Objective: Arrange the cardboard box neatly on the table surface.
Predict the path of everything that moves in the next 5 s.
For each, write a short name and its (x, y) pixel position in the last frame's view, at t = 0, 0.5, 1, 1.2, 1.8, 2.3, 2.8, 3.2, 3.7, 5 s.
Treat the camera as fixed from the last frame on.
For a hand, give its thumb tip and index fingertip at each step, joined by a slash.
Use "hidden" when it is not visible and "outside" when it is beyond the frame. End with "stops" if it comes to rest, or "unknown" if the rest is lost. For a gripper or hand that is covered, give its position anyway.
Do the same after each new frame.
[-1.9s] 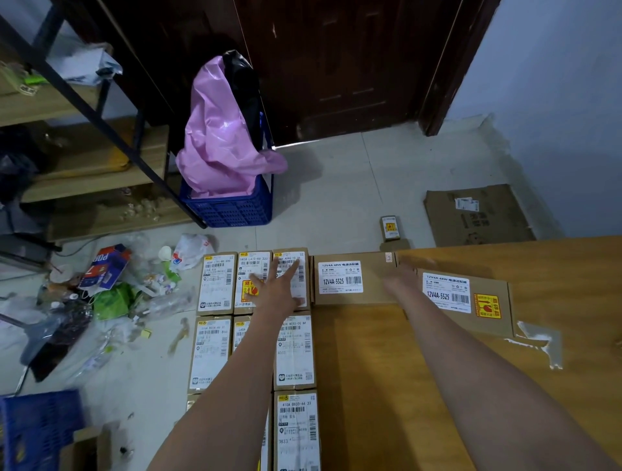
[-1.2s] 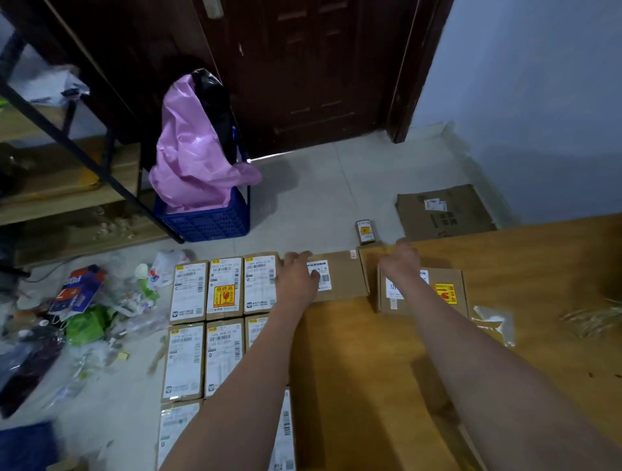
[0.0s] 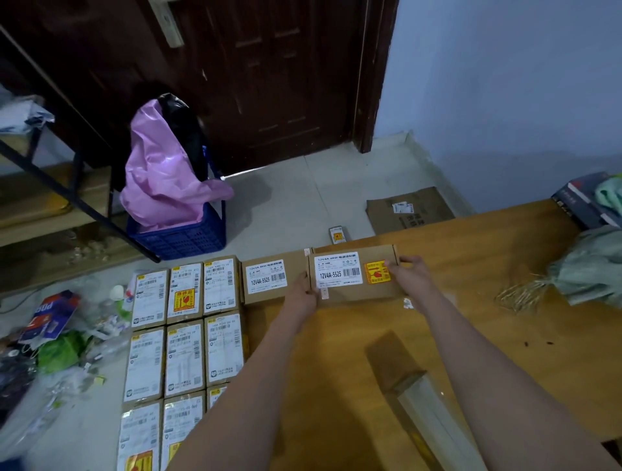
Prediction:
flat cardboard box with white label and yellow sticker: (356, 274) (309, 322) (298, 323) (295, 324) (289, 322) (287, 321) (285, 331) (278, 338) stops
thick cardboard box with fragile sticker on shipping label: (440, 427) (440, 427) (440, 427) (440, 427) (440, 427) (440, 427) (440, 427) (440, 427) outside (328, 438)
left hand: (322, 288)/(310, 273) (256, 336)/(262, 326) (233, 357)/(223, 314) (231, 358)/(224, 317) (229, 359)/(224, 316) (232, 348)/(228, 315) (262, 321)/(256, 297) (289, 357)/(287, 331) (344, 414)/(341, 380) (338, 436)/(303, 385)
right hand: (384, 262)/(398, 259) (329, 325)/(349, 299) (321, 322)/(336, 312) (320, 322)/(332, 317) (315, 320)/(324, 312) (312, 314)/(327, 303) (302, 298)/(313, 284) (322, 347)/(353, 315) (383, 418)/(430, 380) (332, 372)/(328, 362)

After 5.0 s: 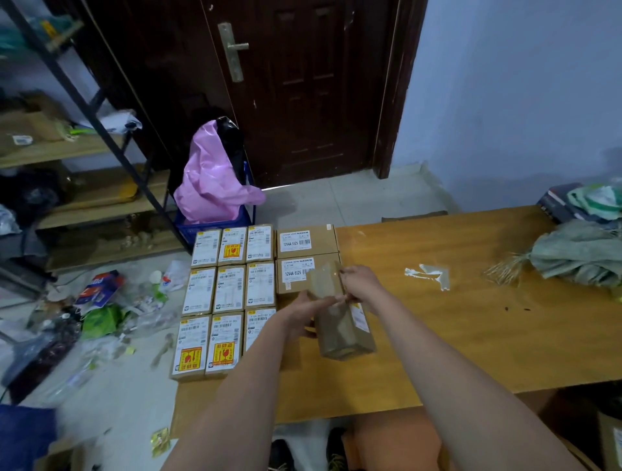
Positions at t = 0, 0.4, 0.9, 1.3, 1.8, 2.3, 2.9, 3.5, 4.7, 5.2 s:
thick cardboard box with fragile sticker on shipping label: (339, 313) (319, 317) (312, 306) (314, 304) (317, 312) (338, 324) (315, 290) (306, 335) (302, 331) (302, 330)
left hand: (346, 301)/(322, 294) (329, 303)/(297, 301) (305, 296)/(292, 299) (301, 294)/(301, 299) (281, 280)/(273, 278) (319, 326)/(319, 306) (304, 308)/(300, 305) (242, 320)/(243, 314) (187, 341)/(171, 334) (177, 339)/(182, 337)
right hand: (345, 278)/(342, 278) (331, 296)/(315, 284) (323, 293)/(338, 286) (314, 292)/(315, 299) (310, 304)/(317, 293) (325, 320)/(308, 296) (300, 282)/(315, 291) (296, 327)/(308, 323) (299, 320)/(309, 321) (295, 317)/(310, 314)

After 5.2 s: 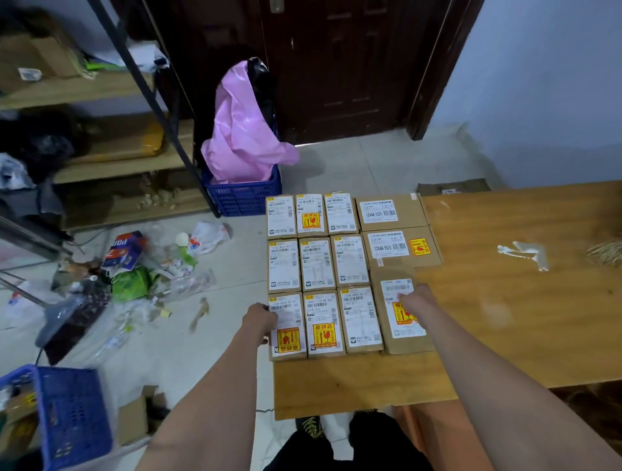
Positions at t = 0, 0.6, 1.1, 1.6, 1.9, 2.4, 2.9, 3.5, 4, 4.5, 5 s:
left hand: (273, 319)/(275, 316) (267, 260)/(258, 260) (266, 252)/(268, 261) (271, 218)/(258, 214) (271, 216)/(264, 213) (270, 214)/(263, 213) (273, 214)/(266, 213) (272, 215)/(269, 218) (269, 226)/(267, 238) (270, 237)/(270, 259) (265, 266)/(269, 284)
right hand: (400, 297)/(412, 294) (417, 254)/(433, 248) (424, 240)/(428, 241) (411, 206)/(420, 208) (406, 205)/(417, 208) (404, 198)/(419, 194) (351, 203)/(347, 194) (405, 204)/(425, 200) (412, 218)/(418, 224) (400, 231)/(409, 236) (432, 252)/(437, 259)

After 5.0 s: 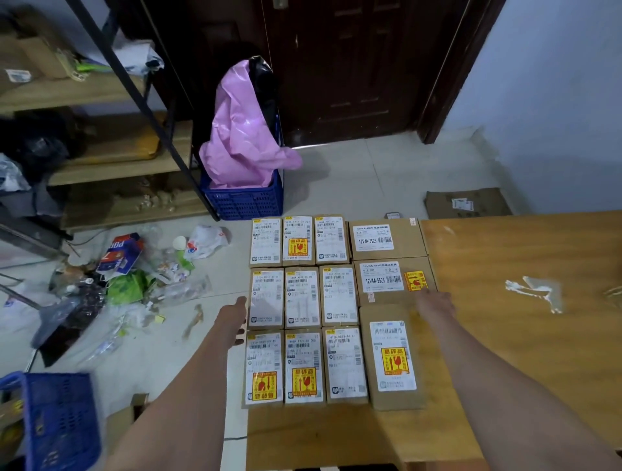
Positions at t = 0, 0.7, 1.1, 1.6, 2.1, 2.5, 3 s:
left hand: (244, 300)/(249, 318) (246, 336)/(255, 358) (249, 336)/(254, 354) (245, 329)/(242, 332) (256, 305)/(253, 307) (254, 299)/(256, 308) (256, 313)/(258, 329)
right hand: (430, 290)/(436, 296) (402, 333)/(400, 347) (403, 333)/(400, 343) (399, 327)/(412, 331) (418, 297)/(429, 296) (429, 293)/(428, 295) (399, 329)/(406, 328)

